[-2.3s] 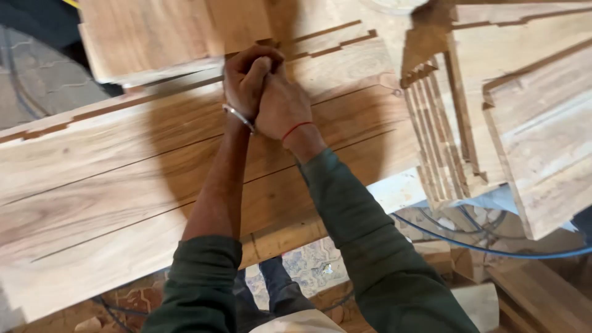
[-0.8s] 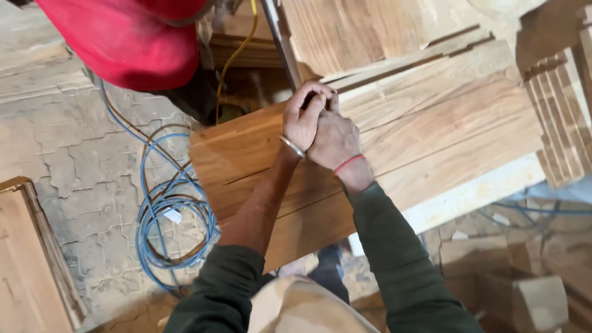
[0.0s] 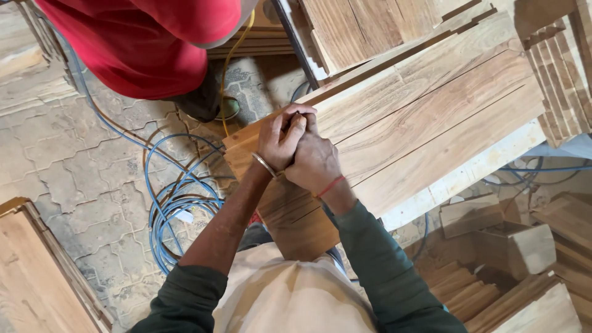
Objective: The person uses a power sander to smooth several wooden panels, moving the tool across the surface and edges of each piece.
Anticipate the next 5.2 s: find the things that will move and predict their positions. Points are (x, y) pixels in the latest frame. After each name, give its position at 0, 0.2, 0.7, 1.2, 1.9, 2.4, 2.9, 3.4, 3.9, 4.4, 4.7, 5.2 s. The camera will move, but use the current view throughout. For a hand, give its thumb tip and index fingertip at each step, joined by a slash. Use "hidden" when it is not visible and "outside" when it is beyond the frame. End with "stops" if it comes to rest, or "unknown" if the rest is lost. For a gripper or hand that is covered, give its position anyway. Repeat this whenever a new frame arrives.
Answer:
yellow and black power sander: (298, 125) (296, 136) (266, 170) (254, 162) (237, 151) (249, 188) (305, 133) (314, 132) (317, 137) (264, 155) (247, 177) (286, 208)
left hand: (301, 120)/(310, 110) (299, 129)/(310, 121) (249, 160)/(258, 151) (358, 94)/(360, 92) (206, 139)/(224, 130) (221, 192)/(236, 175) (293, 119)/(314, 111) (296, 127)/(314, 115) (327, 125)/(347, 119) (243, 160)/(254, 146) (222, 188)/(233, 178) (297, 221)/(306, 210)
right hand: (287, 162)/(288, 130) (286, 172)/(290, 137) (246, 206)/(243, 164) (324, 136)/(333, 104) (221, 187)/(217, 142) (236, 224)/(233, 192) (296, 159)/(305, 120) (301, 163)/(305, 122) (336, 157)/(335, 124) (262, 186)/(253, 156) (245, 207)/(233, 189) (304, 237)/(300, 212)

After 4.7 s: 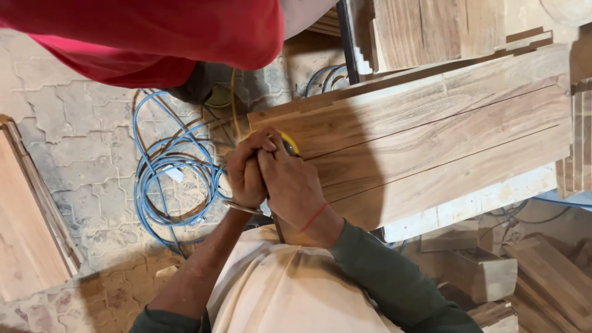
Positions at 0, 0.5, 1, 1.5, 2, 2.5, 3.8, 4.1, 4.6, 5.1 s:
yellow and black power sander: (282, 150) (313, 191) (302, 147) (335, 224) (345, 164) (371, 234) (370, 222) (439, 176) (363, 228) (479, 200)
left hand: (255, 154)/(269, 146) (323, 207)/(337, 199) (260, 157)/(271, 144) (311, 244)/(320, 234) (336, 159)/(350, 150) (378, 250)/(389, 233) (382, 239)/(393, 226) (476, 169)/(492, 160) (366, 256)/(372, 240) (508, 234)/(524, 224)
right hand: (271, 179)/(264, 158) (321, 225)/(323, 199) (276, 163)/(270, 146) (328, 260)/(320, 246) (346, 190)/(340, 145) (380, 267)/(373, 238) (380, 245)/(378, 224) (442, 197)/(468, 154) (357, 257)/(356, 253) (457, 229)/(469, 216)

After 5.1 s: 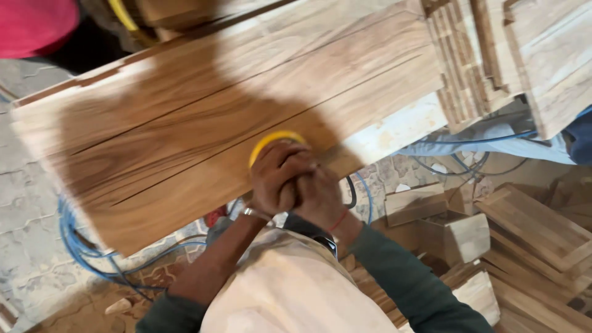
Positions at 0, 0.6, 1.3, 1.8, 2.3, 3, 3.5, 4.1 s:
yellow and black power sander: (278, 148) (410, 98) (389, 135) (432, 56) outside outside outside outside
long grooved wooden panel: (245, 120) (245, 120) (218, 71) outside outside outside outside outside
left hand: (298, 178)/(310, 163) (330, 131)/(336, 98) (277, 111)/(308, 69) outside outside outside outside outside
right hand: (281, 186)/(289, 169) (398, 117)/(430, 87) (377, 149)/(412, 123) (420, 85)/(455, 26) outside outside outside outside

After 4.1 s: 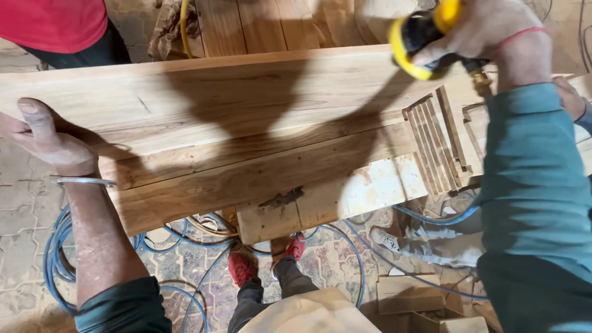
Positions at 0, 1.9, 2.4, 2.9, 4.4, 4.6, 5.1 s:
yellow and black power sander: (426, 39) (293, 55) (440, 36) (377, 50) (467, 116) (404, 186) (391, 189)
long grooved wooden panel: (231, 102) hidden hidden (218, 143) (247, 106) (261, 109) (303, 116)
right hand: (420, 61)/(436, 17) (300, 87)/(295, 5) (433, 50)/(448, 28) (387, 68)/(361, 10) (455, 123)/(504, 96) (398, 192)/(426, 159) (377, 200)/(413, 179)

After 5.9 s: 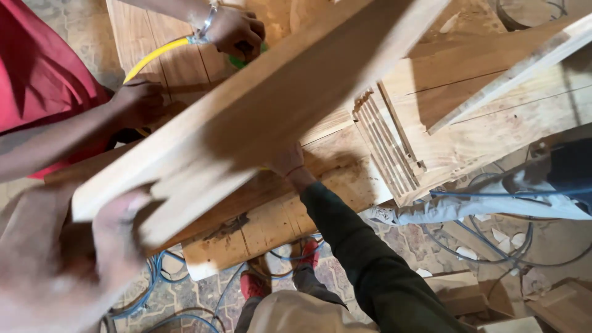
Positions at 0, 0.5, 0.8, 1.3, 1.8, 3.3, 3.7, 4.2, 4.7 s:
yellow and black power sander: (350, 147) (350, 134) (350, 134) hidden hidden (269, 106) (260, 100) (252, 113) (318, 137)
long grooved wooden panel: (264, 111) outside outside outside outside hidden hidden hidden hidden
long grooved wooden panel with knots: (236, 199) (236, 199) (236, 199) hidden hidden (227, 171) (218, 178) (213, 191) (220, 199)
left hand: (140, 216)/(137, 202) (372, 304)/(359, 267) outside outside outside (198, 126)/(183, 116) (188, 112)/(172, 106) (232, 106)/(216, 97) (252, 116)/(238, 101)
right hand: (251, 148)/(264, 128) (394, 303)/(381, 281) outside outside outside (278, 122)/(276, 92) (268, 126)/(266, 94) (265, 141)/(265, 105) (331, 165)/(338, 126)

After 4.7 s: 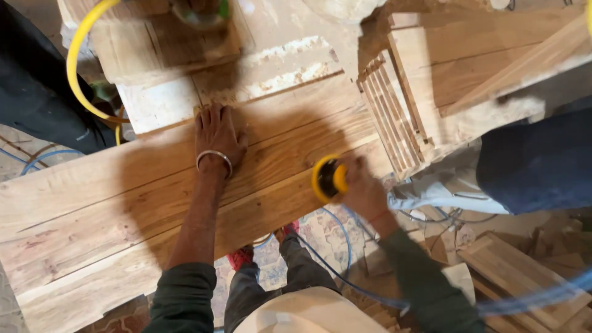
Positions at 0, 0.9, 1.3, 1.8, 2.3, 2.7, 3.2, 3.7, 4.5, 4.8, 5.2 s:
yellow and black power sander: (330, 179) (197, 243) (278, 207) (396, 187) (321, 238) (356, 215) (396, 159) (398, 169) (348, 243) (244, 312) outside
long grooved wooden panel with knots: (190, 199) (219, 186) stops
left hand: (244, 131)/(226, 109) (238, 214)/(247, 201) (267, 205)/(274, 193) (413, 178)/(422, 171) (280, 247)/(286, 234) (359, 205)/(364, 196) (397, 133)/(402, 127) (406, 158)/(411, 152) (316, 204)/(319, 194) (229, 263)/(232, 252) (147, 316)/(149, 299)
right hand: (334, 196)/(347, 155) (238, 229)/(236, 214) (273, 229)/(272, 220) (387, 194)/(390, 176) (281, 258)/(286, 259) (343, 222)/(340, 206) (370, 148)/(375, 136) (382, 174)/(387, 160) (309, 216)/(308, 210) (243, 267)/(241, 261) (176, 310)/(179, 302)

